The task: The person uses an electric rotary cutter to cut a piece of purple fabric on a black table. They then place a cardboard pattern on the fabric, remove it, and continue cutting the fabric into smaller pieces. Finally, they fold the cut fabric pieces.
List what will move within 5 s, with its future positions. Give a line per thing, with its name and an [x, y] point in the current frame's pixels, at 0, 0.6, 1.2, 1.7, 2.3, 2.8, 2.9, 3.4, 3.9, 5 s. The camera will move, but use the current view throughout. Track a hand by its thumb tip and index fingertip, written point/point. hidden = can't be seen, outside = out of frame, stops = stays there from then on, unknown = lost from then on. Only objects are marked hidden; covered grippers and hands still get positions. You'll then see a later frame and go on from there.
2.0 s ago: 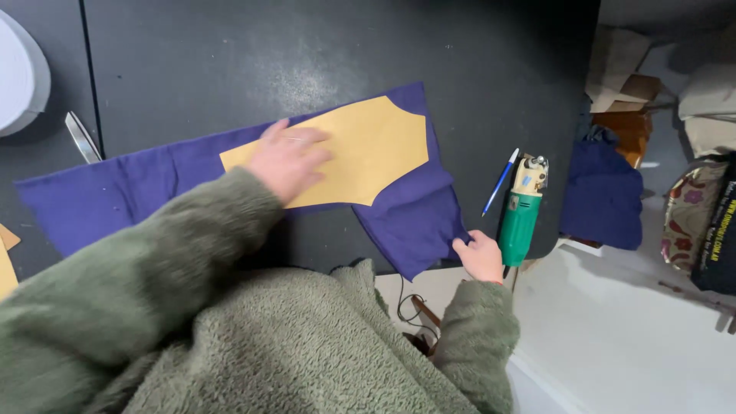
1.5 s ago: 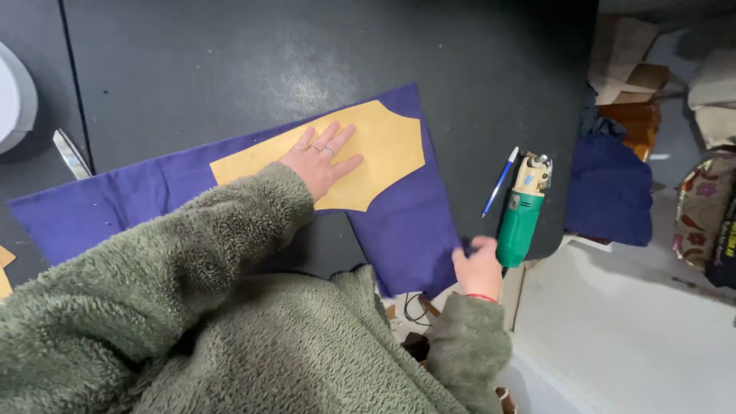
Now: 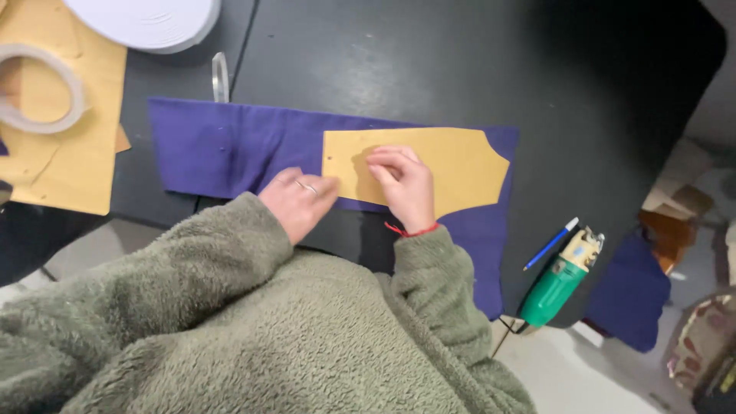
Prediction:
yellow cardboard pattern: [420, 168] [420, 168] [406, 165] [404, 166] [421, 158] stops
small reddish tailor's chalk: hidden hidden hidden hidden hidden hidden hidden [329, 119] [368, 130] [495, 150]
left hand: [314, 211]/[332, 190] [312, 230]/[325, 190] [314, 191]/[316, 167] [312, 200]/[314, 174] [329, 244]/[339, 189] [328, 247]/[343, 191] [327, 245]/[342, 189] [330, 197]/[338, 177] [331, 189]/[338, 155] [454, 196]/[480, 162]
right hand: [377, 168]/[375, 161] [349, 157]/[347, 152] [495, 180]/[499, 172] [496, 181]/[500, 173] [321, 175]/[317, 170] [314, 179]/[310, 175] [312, 173]/[309, 169] [332, 128]/[328, 124] [372, 133]/[371, 128] [502, 154]/[503, 150]

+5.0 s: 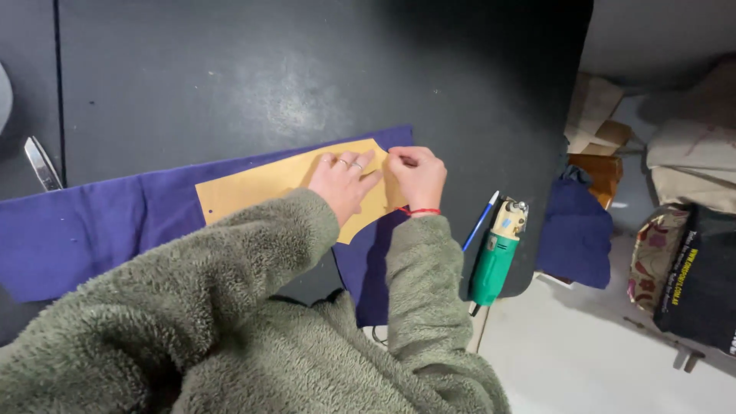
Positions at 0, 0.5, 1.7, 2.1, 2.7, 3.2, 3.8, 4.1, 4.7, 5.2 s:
yellow cardboard pattern: [308, 187] [308, 187] [308, 187] [308, 187] [308, 187] [308, 187] [308, 187] [314, 172] [327, 216] [393, 316]
small reddish tailor's chalk: [390, 153] [410, 164] hidden [409, 208] [244, 220] [237, 218] [340, 219] [362, 232] [397, 253] [425, 270]
left hand: [357, 212]/[375, 172] [381, 200]/[390, 187] [358, 212]/[404, 198] [355, 217]/[404, 197] [220, 200]/[228, 192] [214, 211]/[233, 190] [209, 214]/[232, 190] [218, 212]/[227, 189] [274, 263]/[275, 258] outside/[340, 409]
right hand: [397, 157]/[398, 152] [414, 167]/[416, 163] [359, 241]/[360, 236] [411, 206]/[413, 203] [252, 223]/[254, 217] [244, 220]/[247, 219] [345, 218]/[351, 215] [397, 226]/[401, 222] [436, 259]/[400, 223] [387, 371]/[400, 359]

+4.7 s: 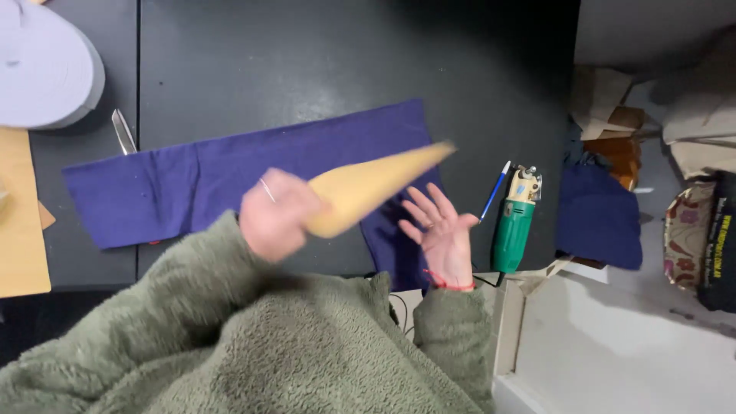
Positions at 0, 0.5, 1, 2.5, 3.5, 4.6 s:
yellow cardboard pattern: [362, 186] [437, 301] outside hidden hidden hidden
green electric rotary cutter: [517, 219] [517, 219] [517, 219] [546, 259] [319, 385] [270, 265]
small reddish tailor's chalk: [429, 225] [459, 240] stops
left hand: [321, 220]/[322, 216] [383, 368]/[385, 357] [361, 388]/[373, 374] [401, 391]/[401, 375] [266, 273]/[270, 260] [254, 270]/[261, 261]
right hand: [465, 214]/[429, 188] [424, 345]/[436, 335] outside [501, 256]/[533, 243] [325, 354]/[340, 323] [284, 257]/[301, 232]

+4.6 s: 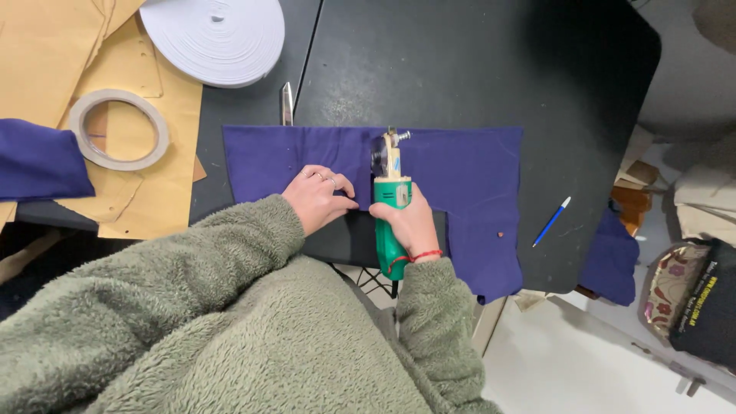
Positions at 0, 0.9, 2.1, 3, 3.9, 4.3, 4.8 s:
purple fabric piece: [414, 170] [500, 179] [513, 155] stops
green electric rotary cutter: [392, 201] [434, 277] [436, 213] [483, 192] [513, 193] [512, 232] [509, 240]
left hand: [344, 214]/[352, 207] [429, 184]/[438, 188] [436, 190]/[439, 193] [437, 184]/[441, 189] [432, 184]/[437, 191] [434, 199]/[433, 201] [473, 218]/[487, 205]
right hand: [375, 207]/[390, 190] [407, 281]/[412, 277] [433, 223]/[423, 229] [481, 212]/[458, 219] [515, 217]/[485, 221] [497, 246]/[489, 251] [488, 240]/[486, 242]

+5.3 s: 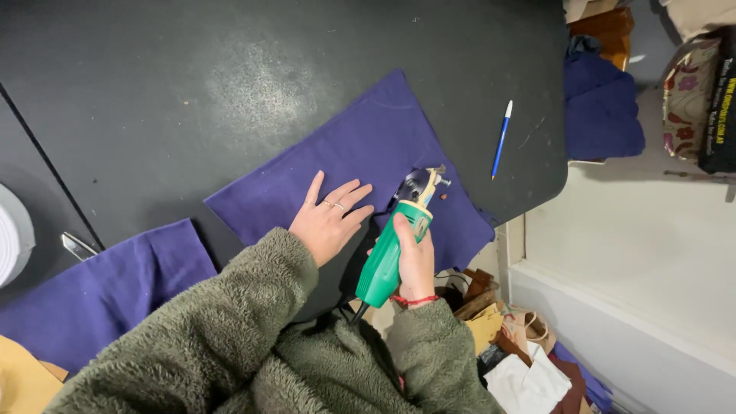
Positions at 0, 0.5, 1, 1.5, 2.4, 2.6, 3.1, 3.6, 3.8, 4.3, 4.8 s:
purple fabric piece: [333, 161] [333, 161] [321, 189] [228, 151] stops
green electric rotary cutter: [398, 236] [417, 207] [431, 201] [377, 275] [377, 228] [373, 223] [374, 202] [415, 167] [413, 162] [389, 151] [361, 139]
left hand: [357, 227]/[368, 209] [357, 231]/[367, 210] [252, 220]/[222, 189] [283, 190]/[290, 175] [325, 210]/[335, 195] [328, 208]/[333, 195] [325, 204]/[330, 194] [335, 207]/[340, 183] [334, 207]/[339, 183] [328, 202]/[334, 184] [321, 196]/[328, 179]
right hand: [399, 217]/[397, 216] [423, 183]/[414, 189] [437, 183]/[426, 189] [364, 277]/[372, 258] [365, 222]/[372, 214] [362, 215]/[369, 205] [364, 199]/[370, 189] [409, 189]/[406, 159] [409, 188]/[404, 155] [381, 176]/[378, 143] [347, 156]/[348, 127]

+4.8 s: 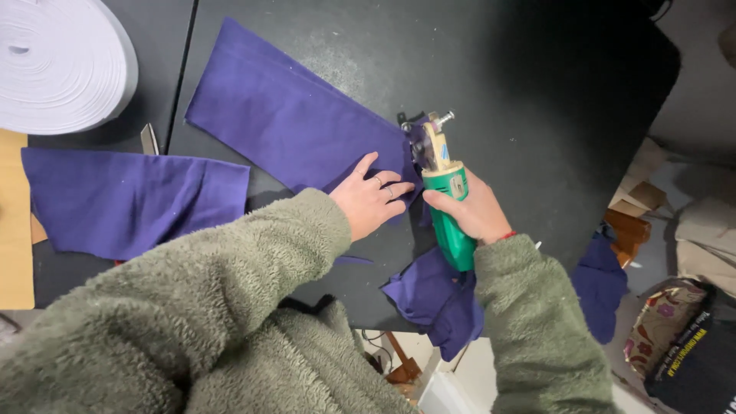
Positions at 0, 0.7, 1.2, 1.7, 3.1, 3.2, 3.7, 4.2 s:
green electric rotary cutter: [445, 190] [453, 155] [423, 129] [390, 104] [298, 52] [289, 46] [244, 26] [401, 139]
left hand: [380, 215]/[394, 205] [355, 192]/[374, 170] [351, 185]/[369, 166] [351, 183]/[368, 163] [232, 124]/[219, 76] [231, 126]/[217, 77] [231, 128]/[215, 78] [253, 121]/[261, 101]
right hand: [429, 197]/[436, 173] [444, 184]/[439, 150] [415, 162]/[413, 125] [382, 141]/[379, 102] [299, 95]/[292, 56] [285, 89]/[278, 49] [241, 74]/[235, 27] [369, 161]/[391, 108]

